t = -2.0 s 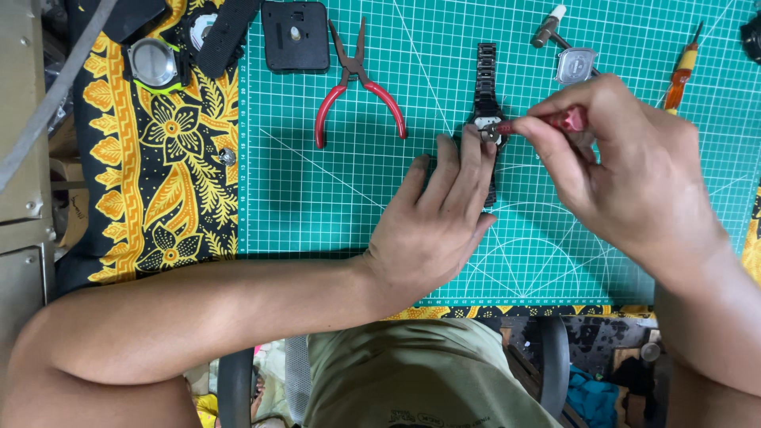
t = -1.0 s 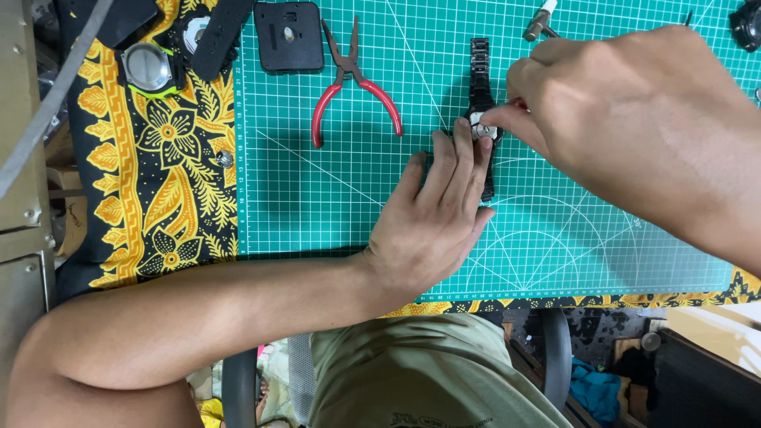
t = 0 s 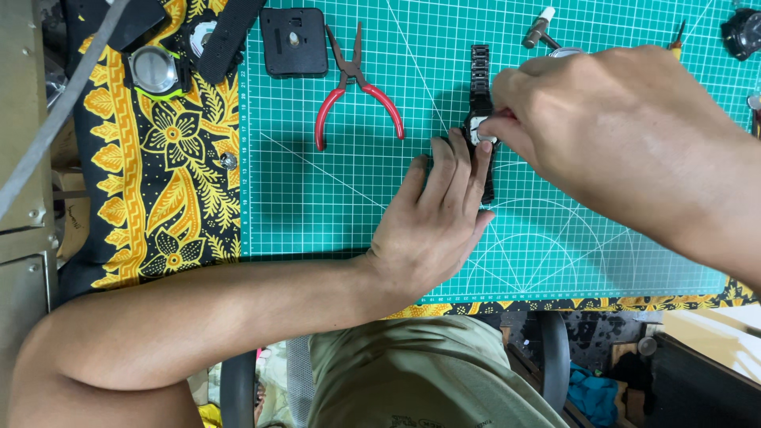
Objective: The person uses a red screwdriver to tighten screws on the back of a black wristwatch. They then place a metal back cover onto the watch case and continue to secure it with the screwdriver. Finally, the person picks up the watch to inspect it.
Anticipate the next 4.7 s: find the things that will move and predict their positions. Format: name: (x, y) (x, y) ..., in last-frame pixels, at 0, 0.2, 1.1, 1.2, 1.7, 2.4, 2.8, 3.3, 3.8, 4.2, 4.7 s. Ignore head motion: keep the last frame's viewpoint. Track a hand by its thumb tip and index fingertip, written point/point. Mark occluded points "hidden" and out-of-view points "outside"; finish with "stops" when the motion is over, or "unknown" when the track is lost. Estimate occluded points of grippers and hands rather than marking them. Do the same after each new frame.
red precision screwdriver: (504, 114) (506, 112) (501, 112) (501, 117) (498, 121) (521, 111) (573, 99) (566, 104) (558, 106) (557, 108) (551, 113)
right hand: (492, 123)/(529, 116) (493, 135)/(507, 85) (481, 131)/(481, 100) (485, 128)/(485, 107) (484, 133)/(482, 110) (505, 121)/(510, 99) (553, 108)/(560, 89) (543, 116)/(550, 94) (541, 117)/(546, 98) (541, 119)/(542, 101) (535, 126)/(532, 108)

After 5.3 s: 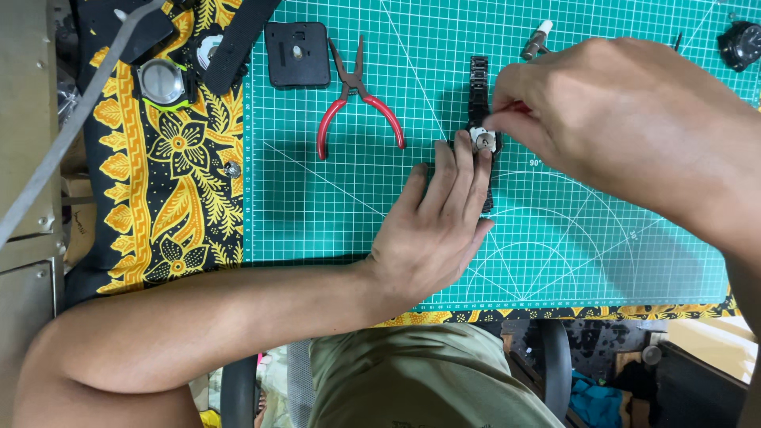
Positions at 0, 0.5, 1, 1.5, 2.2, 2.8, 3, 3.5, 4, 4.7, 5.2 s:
red precision screwdriver: (514, 109) (514, 105) (519, 107) (519, 108) (515, 106) (634, 42) (638, 45) (616, 79) stops
black metal-band wristwatch: (483, 140) (481, 141) (483, 140) (484, 141) (485, 139) (499, 135) (505, 132) (498, 135) (492, 155) (486, 160) (488, 161)
silver metal watch back cover: (564, 73) (564, 73) (564, 73) (564, 73) (564, 73) (564, 73) (564, 73) (561, 79) (562, 81) (488, 160) (491, 162)
left hand: (496, 217)/(484, 145) (494, 219)/(483, 150) (496, 219)/(487, 148) (495, 221)/(488, 146) (497, 221)/(487, 150) (506, 218)/(511, 147) (512, 207)/(507, 118) (502, 191)/(493, 111) (501, 217)/(491, 127) stops
right hand: (497, 126)/(520, 116) (505, 136)/(508, 90) (499, 125)/(539, 121) (498, 124)/(546, 128) (504, 121)/(529, 109) (616, 44)/(619, 29) (622, 49)/(630, 34) (576, 96)/(590, 55) (586, 83)/(594, 71) (504, 149)/(494, 134) (503, 149)/(497, 136)

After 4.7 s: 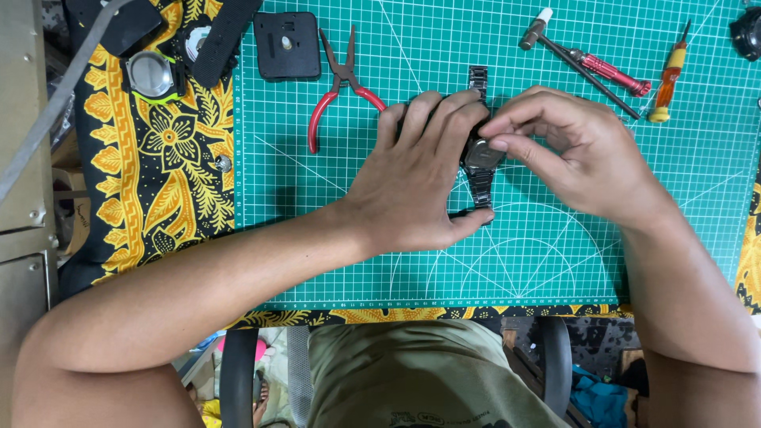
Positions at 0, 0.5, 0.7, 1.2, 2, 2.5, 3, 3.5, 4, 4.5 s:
red precision screwdriver: (604, 70) (604, 70) (604, 70) (604, 70) (604, 70) (604, 70) (604, 70) (604, 70) (623, 68) (614, 64)
black metal-band wristwatch: (480, 155) (483, 156) (483, 154) (482, 155) (485, 148) (486, 146) (486, 145) (489, 147) (489, 144) (491, 140)
left hand: (493, 220)/(484, 114) (494, 218)/(483, 118) (494, 218)/(484, 118) (493, 215)/(470, 136) (498, 212)/(492, 168) (503, 206)/(488, 163) (505, 207)/(493, 160) (516, 214)/(503, 157) (509, 217)/(511, 154) (507, 217)/(511, 154)
right hand: (498, 144)/(487, 129) (498, 144)/(491, 131) (497, 140)/(489, 127) (491, 138)/(493, 125) (504, 160)/(495, 131) (506, 164)/(498, 121) (507, 171)/(497, 124) (521, 108)/(493, 107) (614, 77)/(622, 66) (624, 79)/(633, 65)

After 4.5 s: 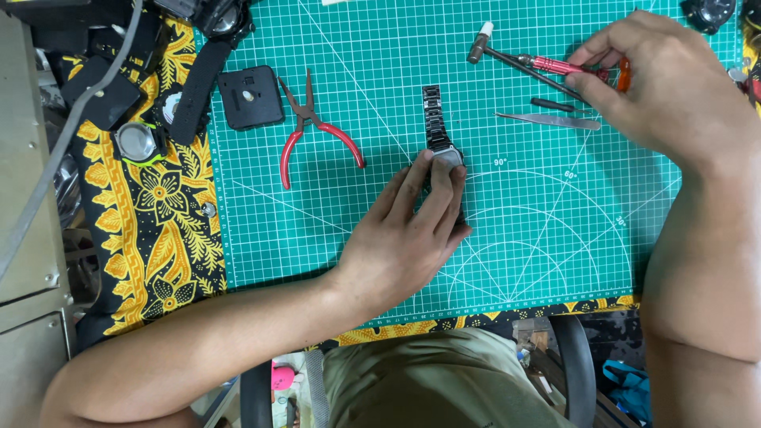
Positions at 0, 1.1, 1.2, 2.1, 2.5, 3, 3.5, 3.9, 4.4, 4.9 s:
red precision screwdriver: (559, 68) (510, 87) (509, 84) (522, 88) (509, 92) (517, 88) (511, 91) (506, 91) stops
right hand: (574, 79)/(580, 65) (530, 69)/(521, 64) (528, 69)/(519, 64) (551, 68)/(539, 57) (525, 79)/(517, 69) (544, 72)/(532, 64) (538, 76)/(530, 64) (529, 77)/(525, 69) stops

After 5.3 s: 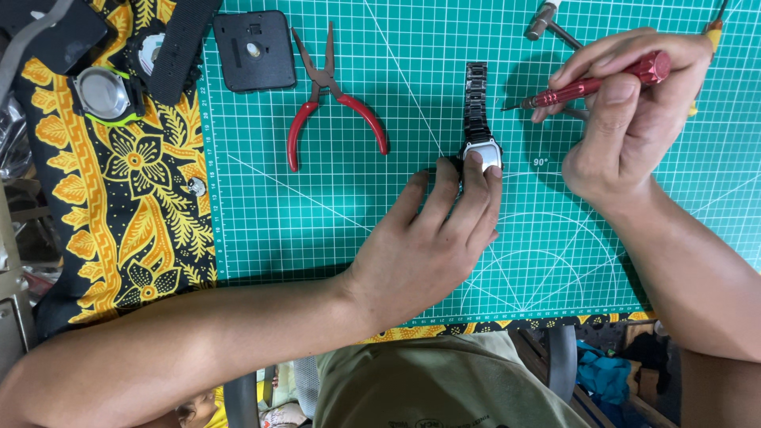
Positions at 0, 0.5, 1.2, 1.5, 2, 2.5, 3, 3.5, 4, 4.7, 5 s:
red precision screwdriver: (586, 87) (588, 88) (591, 89) (594, 90) (588, 91) (587, 76) (586, 78) (596, 102) (586, 118) (575, 124) (565, 129)
right hand: (626, 76)/(616, 59) (628, 81)/(618, 60) (632, 81)/(624, 62) (640, 75)/(631, 60) (625, 82)/(615, 64) (630, 66)/(618, 52) (626, 63)/(618, 52) (649, 89)/(639, 73) (630, 114)/(624, 89) (609, 127)/(606, 100) (595, 130)/(593, 107)

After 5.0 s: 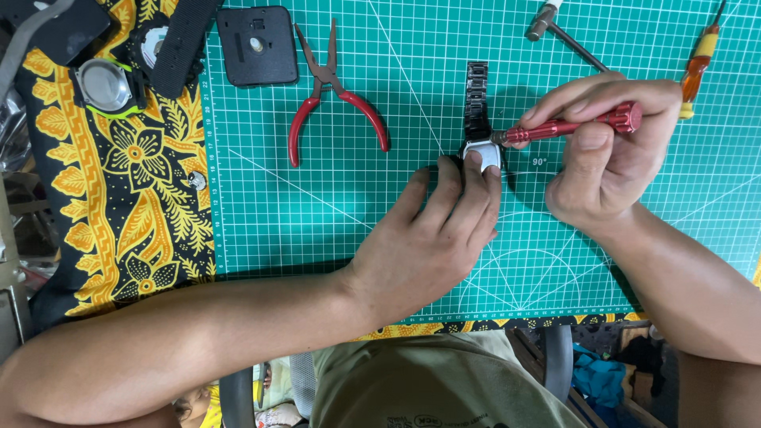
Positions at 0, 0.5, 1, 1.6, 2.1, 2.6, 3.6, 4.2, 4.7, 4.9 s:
red precision screwdriver: (564, 127) (560, 129) (557, 130) (538, 144) (524, 147) (527, 135) (503, 135) (523, 135) (518, 133) (528, 127)
left hand: (501, 220)/(493, 166) (503, 221)/(493, 167) (494, 216)/(493, 167) (479, 209)/(490, 170) (481, 206)/(483, 169) (481, 205)/(486, 170) (479, 210)/(485, 168) (477, 208)/(481, 169) stops
right hand: (593, 128)/(592, 105) (589, 128)/(588, 106) (583, 136)/(585, 108) (537, 149)/(564, 125) (508, 154)/(539, 130) (484, 155)/(516, 125) (473, 150)/(545, 142) (480, 156)/(555, 128) (511, 145)/(523, 126) (484, 143)/(542, 127)

